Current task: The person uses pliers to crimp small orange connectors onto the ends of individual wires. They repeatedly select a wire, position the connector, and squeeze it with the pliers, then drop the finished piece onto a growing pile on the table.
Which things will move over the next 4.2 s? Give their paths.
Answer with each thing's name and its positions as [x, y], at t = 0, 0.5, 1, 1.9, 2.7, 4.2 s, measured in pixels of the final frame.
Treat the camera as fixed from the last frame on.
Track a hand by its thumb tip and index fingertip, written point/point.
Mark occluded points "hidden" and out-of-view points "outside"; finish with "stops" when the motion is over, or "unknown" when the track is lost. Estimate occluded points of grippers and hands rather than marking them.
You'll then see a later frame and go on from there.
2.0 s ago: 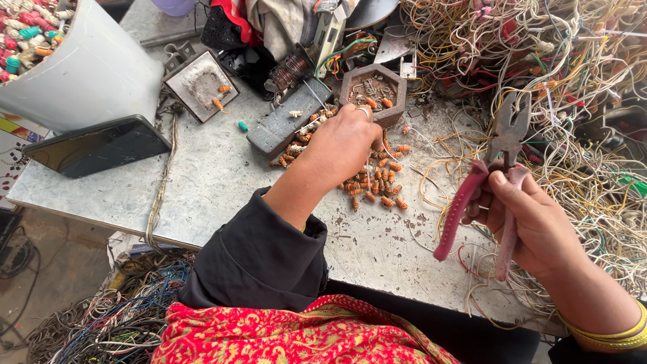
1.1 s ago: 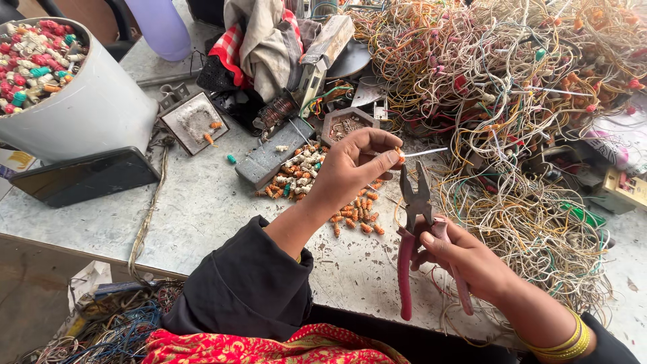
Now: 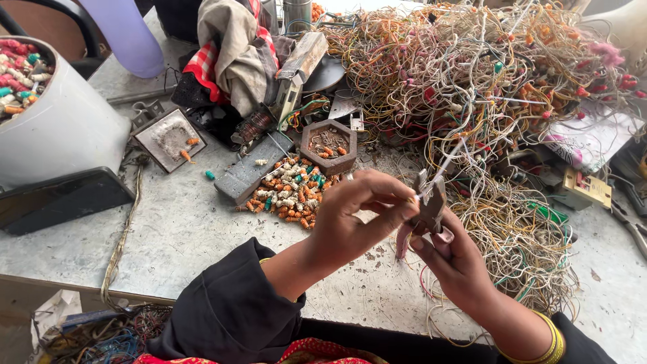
orange connector with white wire: [420, 196] [422, 199] [424, 203] [418, 213] hidden hidden
left hand: [408, 211]/[406, 196] [411, 212]/[418, 196] [415, 216]/[418, 201] [413, 224]/[412, 204] [384, 185]/[383, 176] [401, 183]/[405, 156]
right hand: [416, 245]/[423, 204] [416, 252]/[424, 207] [414, 253]/[422, 211] [409, 243]/[407, 238] [403, 244]/[403, 243] [412, 226]/[408, 208]

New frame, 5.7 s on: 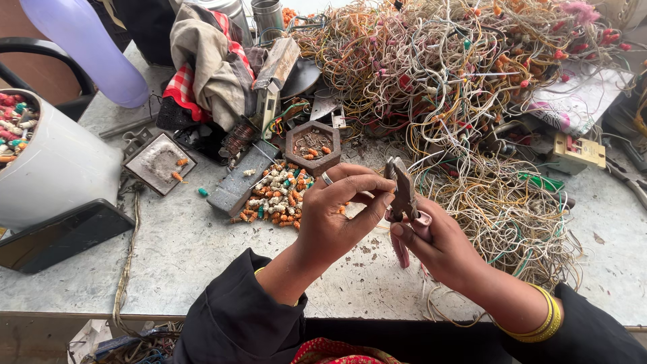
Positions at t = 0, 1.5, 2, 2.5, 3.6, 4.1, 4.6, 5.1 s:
orange connector with white wire: hidden hidden hidden [268, 157] [388, 157] [390, 151] [393, 175] [395, 184]
left hand: [389, 196]/[390, 183] [398, 207]/[386, 195] [290, 180]/[288, 171] [255, 152]/[254, 151] [370, 171]/[365, 160] [381, 180]/[377, 173] [388, 183]/[384, 174] [391, 189]/[388, 181]
right hand: [392, 225]/[390, 211] [382, 240]/[391, 245] [393, 227]/[391, 234] [389, 226]/[386, 237] [392, 225]/[389, 207] [393, 226]/[395, 207] [394, 227]/[397, 217] [398, 223]/[390, 209]

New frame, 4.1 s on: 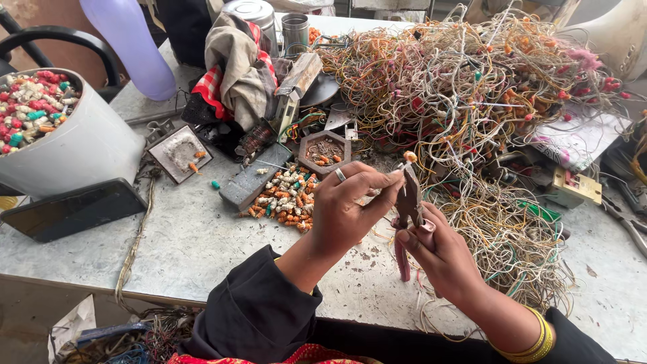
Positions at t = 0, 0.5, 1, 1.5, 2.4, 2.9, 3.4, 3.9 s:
red-handled pliers: [409, 210] [413, 213] [415, 212] [421, 219] [445, 212] [480, 193] [466, 195] [458, 199]
orange connector with white wire: [408, 159] [408, 181] [409, 191] [415, 200] [382, 179] hidden hidden hidden
left hand: [397, 184]/[395, 177] [402, 188]/[400, 180] [405, 195]/[403, 187] [411, 206]/[409, 198] [374, 179]/[376, 175] [393, 222]/[400, 204] [342, 176]/[337, 173] [351, 215]/[343, 211]
right hand: [400, 233]/[403, 216] [401, 235]/[404, 225] [404, 232]/[397, 219] [397, 239]/[393, 246] [430, 225]/[417, 243] [480, 191]/[460, 215] [458, 199]/[440, 214] [447, 205]/[430, 218]

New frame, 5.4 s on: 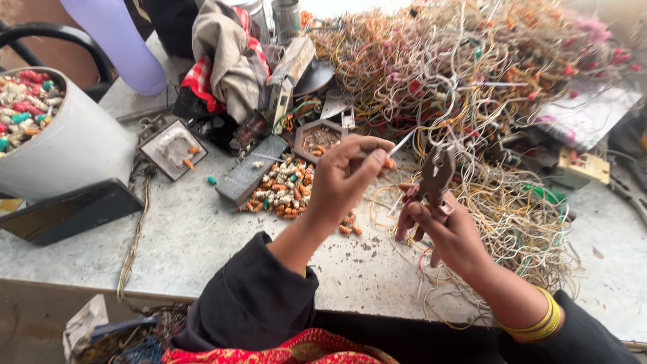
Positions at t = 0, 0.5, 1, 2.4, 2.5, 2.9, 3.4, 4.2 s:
red-handled pliers: [431, 197] [421, 200] [418, 207] [421, 208] [423, 210] [428, 208] [431, 203] [422, 206]
orange connector with white wire: [391, 158] [404, 174] [401, 176] [434, 196] [435, 201] hidden hidden hidden
left hand: [382, 154]/[390, 149] [399, 180]/[391, 170] [398, 187]/[384, 178] [428, 216]/[420, 198] [433, 220]/[424, 201] [420, 207]/[416, 194] [281, 168]/[281, 164] [292, 163]/[287, 157]
right hand: [411, 206]/[404, 196] [401, 217]/[404, 226] [398, 223]/[400, 216] [403, 225]/[399, 211] [401, 227]/[401, 216] [403, 225]/[403, 234] [424, 210]/[402, 222] [414, 210]/[392, 221]

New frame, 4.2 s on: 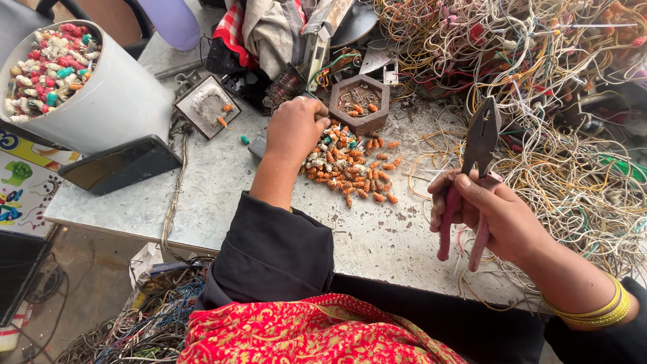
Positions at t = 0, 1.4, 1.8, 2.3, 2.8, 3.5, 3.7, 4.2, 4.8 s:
red-handled pliers: [474, 174] [464, 181] [465, 179] [464, 179] [464, 185] [489, 192] [562, 192] [631, 153] [614, 148]
orange connector with white wire: hidden [457, 157] [462, 167] [457, 162] [460, 169] [365, 126] hidden hidden hidden
left hand: [329, 121]/[324, 114] [448, 165]/[450, 149] [451, 175]/[458, 160] [456, 173]/[452, 155] [455, 179]/[455, 160] [364, 131]/[360, 124] [346, 131]/[340, 112] [425, 190]/[422, 177] [457, 192]/[438, 179]
right hand: [464, 178]/[437, 189] [443, 201]/[446, 176] [442, 201]/[442, 168] [437, 201]/[436, 172] [430, 207]/[441, 213] [456, 214]/[452, 226] [536, 208]/[511, 197] [642, 142]/[587, 164] [613, 135]/[567, 156]

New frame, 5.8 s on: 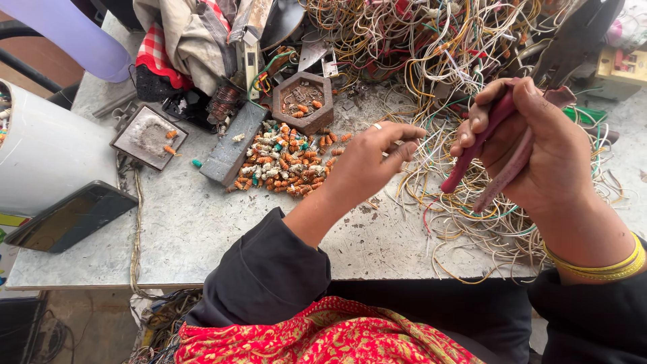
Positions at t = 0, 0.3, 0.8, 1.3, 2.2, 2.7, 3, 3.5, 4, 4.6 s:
red-handled pliers: [536, 91] [537, 86] [581, 57] [533, 69] [456, 97] [440, 101] [422, 103] [400, 88] [399, 100] [407, 97]
loose heap of cut wires: [485, 192] [485, 192] [491, 183] [529, 164] stops
yellow-sleeved wire: hidden hidden hidden hidden [433, 5] [438, 2] [441, 12] [419, 20] [429, 25] [424, 31]
left hand: [416, 147]/[421, 136] [403, 148]/[386, 110] [466, 162]/[459, 120] [427, 51]/[426, 43] [419, 8]/outside [404, 28]/[405, 14] [408, 50]/[408, 32] [370, 72]/[372, 52] [378, 77]/[382, 59] [379, 83]/[378, 64]
right hand: [533, 79]/[491, 108] [533, 77]/[493, 106] [591, 43]/[537, 72] [536, 45]/[485, 52] [444, 109]/[433, 81] [426, 128]/[419, 103] [404, 123]/[408, 121] [381, 112]/[385, 99] [379, 123]/[381, 121] [384, 112]/[393, 120]

